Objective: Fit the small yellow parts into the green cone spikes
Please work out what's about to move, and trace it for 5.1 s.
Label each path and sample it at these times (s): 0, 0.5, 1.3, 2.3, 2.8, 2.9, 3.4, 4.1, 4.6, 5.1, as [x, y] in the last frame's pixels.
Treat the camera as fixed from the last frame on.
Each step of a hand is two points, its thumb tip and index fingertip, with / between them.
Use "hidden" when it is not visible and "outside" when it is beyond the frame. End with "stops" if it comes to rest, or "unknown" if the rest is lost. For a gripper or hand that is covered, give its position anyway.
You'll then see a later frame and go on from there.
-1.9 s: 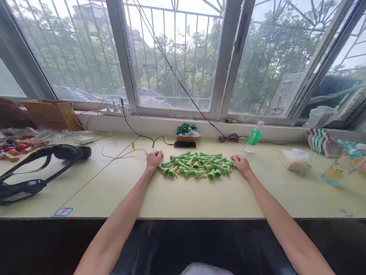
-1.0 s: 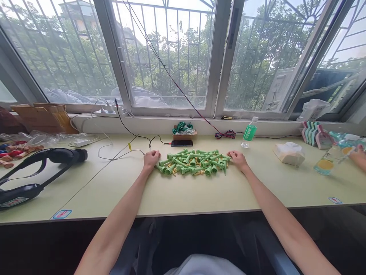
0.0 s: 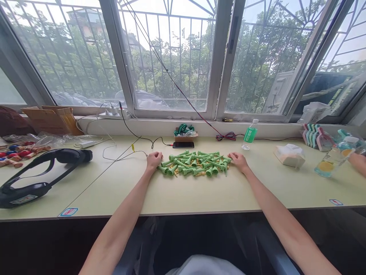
green cone spike: [198, 171] [198, 171] [198, 171] [198, 171] [199, 172] [199, 172] [192, 169] [188, 163] [191, 162] [191, 162]
left hand: [161, 153]/[163, 157] [162, 153]/[163, 157] [162, 153]/[163, 157] [180, 154]/[180, 156] [200, 175]/[198, 174] [200, 174]/[198, 173] [194, 170]/[193, 173] [190, 159]/[191, 157] [196, 165]/[192, 165] [195, 164]/[191, 167]
right hand: [230, 154]/[228, 156] [230, 154]/[228, 156] [231, 154]/[228, 155] [206, 169]/[204, 167] [204, 172]/[202, 170] [204, 173]/[202, 172] [195, 171]/[195, 173] [196, 175]/[197, 176] [197, 174]/[198, 176] [198, 169]/[198, 172]

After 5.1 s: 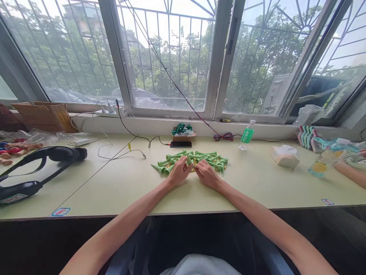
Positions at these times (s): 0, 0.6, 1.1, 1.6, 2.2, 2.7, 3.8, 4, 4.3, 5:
small yellow part: [194, 168] [198, 161] [199, 162] [199, 162] [198, 162] [198, 162] [196, 164] stops
right hand: [196, 169]/[195, 172] [201, 163]/[197, 162] [201, 164]/[197, 162] [201, 164]/[196, 163] [200, 164]/[196, 163] [200, 164]/[196, 163] [200, 164]/[196, 163] [199, 165]/[195, 164] [198, 166]/[195, 163] [198, 166]/[198, 171]

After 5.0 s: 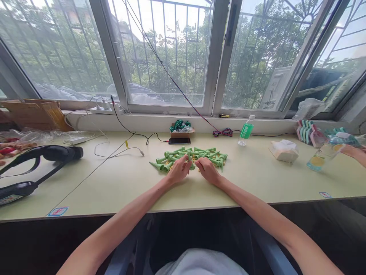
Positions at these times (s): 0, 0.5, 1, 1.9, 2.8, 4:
right hand: [196, 162]/[197, 167] [195, 164]/[194, 160] [195, 164]/[194, 162] [197, 162]/[197, 166] [198, 161]/[197, 165] [195, 164]/[192, 161]

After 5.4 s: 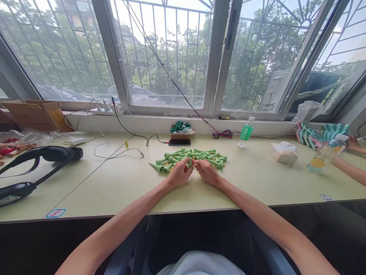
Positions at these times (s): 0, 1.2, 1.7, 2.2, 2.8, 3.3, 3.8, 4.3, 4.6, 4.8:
right hand: [195, 165]/[192, 165] [197, 163]/[197, 169] [195, 165]/[195, 161] [196, 163]/[197, 169] [197, 162]/[199, 169] [198, 161]/[201, 168] [199, 160]/[201, 167] stops

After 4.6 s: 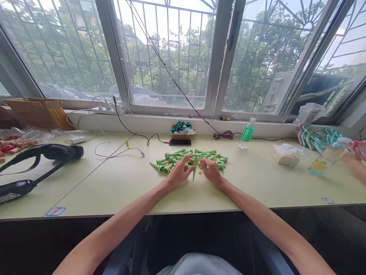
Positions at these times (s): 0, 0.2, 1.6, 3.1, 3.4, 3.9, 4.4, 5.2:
left hand: [195, 167]/[194, 159] [195, 166]/[194, 159] [194, 162]/[190, 173] [194, 162]/[193, 181] [195, 163]/[194, 181] [199, 172]/[194, 176] [199, 171]/[196, 166] [197, 168]/[194, 175]

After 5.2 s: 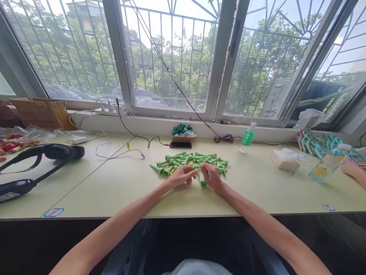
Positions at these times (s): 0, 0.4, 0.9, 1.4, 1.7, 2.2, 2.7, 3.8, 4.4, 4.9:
green cone spike: [198, 176] [197, 173] [196, 168] [196, 167] [197, 170] [195, 169] [195, 169] [198, 174] [197, 164] [197, 170]
left hand: [198, 171]/[195, 178] [199, 173]/[195, 170] [199, 173]/[196, 169] [195, 164]/[197, 174] [197, 167]/[195, 176] [197, 173]/[198, 170] [196, 172]/[198, 169] [197, 169]/[194, 176] [198, 169]/[195, 169] [196, 167]/[194, 175]

